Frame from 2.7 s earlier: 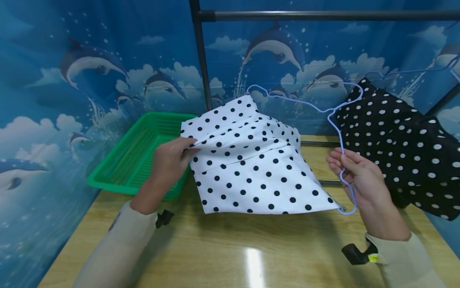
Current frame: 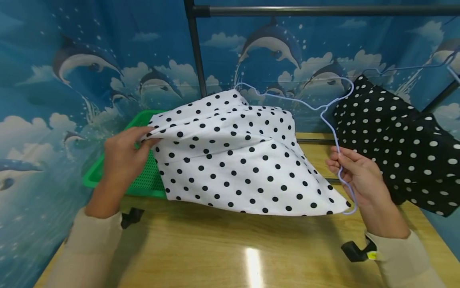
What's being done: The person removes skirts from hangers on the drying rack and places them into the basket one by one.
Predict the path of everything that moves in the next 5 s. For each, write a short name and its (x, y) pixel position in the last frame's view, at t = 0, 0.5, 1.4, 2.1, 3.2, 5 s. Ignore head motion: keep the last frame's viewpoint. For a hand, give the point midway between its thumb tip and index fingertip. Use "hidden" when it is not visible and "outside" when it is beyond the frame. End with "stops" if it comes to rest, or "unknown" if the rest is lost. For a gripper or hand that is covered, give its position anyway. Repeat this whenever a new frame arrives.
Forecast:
white polka-dot skirt: (237, 156) (233, 156) (229, 155) (202, 191) (199, 175) (122, 113)
light blue wire hanger: (322, 116) (321, 116) (322, 116) (316, 129) (317, 117) (310, 108)
left hand: (155, 132) (151, 130) (145, 128) (148, 125) (149, 98) outside
right hand: (333, 151) (332, 151) (334, 151) (328, 157) (328, 149) (318, 141)

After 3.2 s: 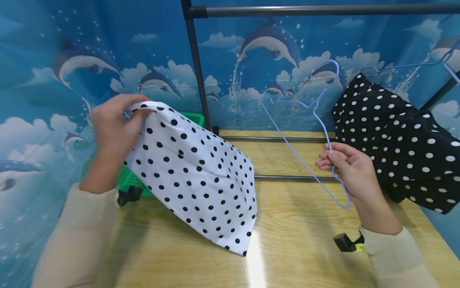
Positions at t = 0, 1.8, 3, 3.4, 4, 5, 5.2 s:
white polka-dot skirt: (198, 174) (121, 113) hidden hidden (95, 128) (136, 141) (142, 141)
light blue wire hanger: (315, 116) (307, 107) (304, 111) (300, 114) (296, 115) (282, 94) (281, 91)
left hand: (147, 99) outside unknown
right hand: (326, 148) (316, 139) (313, 142) (310, 144) (306, 145) (292, 128) (291, 127)

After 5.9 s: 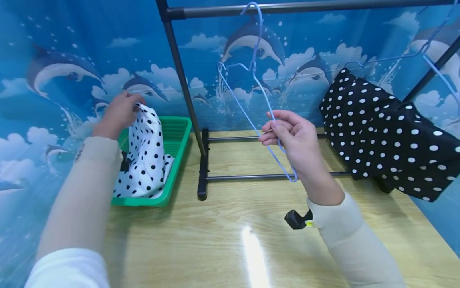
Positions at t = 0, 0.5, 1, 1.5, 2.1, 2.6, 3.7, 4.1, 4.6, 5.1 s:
white polka-dot skirt: (146, 156) (157, 158) (162, 159) (163, 159) (166, 163) (165, 165) (160, 158) stops
light blue wire hanger: (256, 80) (243, 72) (231, 68) (224, 67) (221, 68) (218, 67) (210, 67) stops
left hand: (139, 106) (148, 116) (160, 126) (164, 127) (171, 137) (172, 149) (169, 131) (172, 113) (169, 90) unknown
right hand: (268, 117) (255, 108) (243, 101) (237, 99) (233, 98) (231, 99) (222, 96) stops

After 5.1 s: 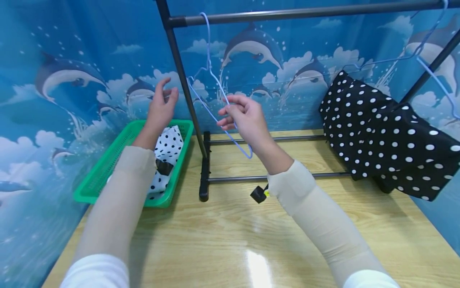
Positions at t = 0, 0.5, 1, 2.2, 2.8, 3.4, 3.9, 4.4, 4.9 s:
right hand: (224, 101) (240, 92) (261, 95) (286, 110) (294, 113) (304, 111) (309, 110) (313, 110) unknown

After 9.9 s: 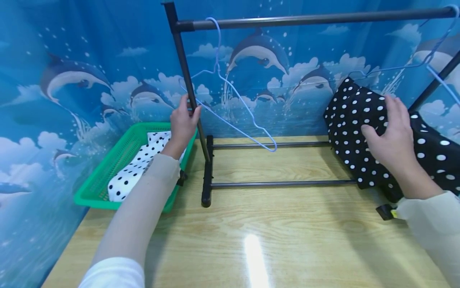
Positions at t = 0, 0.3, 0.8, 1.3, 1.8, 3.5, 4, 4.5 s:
black polka-dot skirt: (357, 132) (357, 132) (357, 132) (357, 132) (357, 132) hidden (376, 140) (374, 139)
right hand: (379, 108) (384, 109) (388, 112) (411, 104) (418, 102) unknown

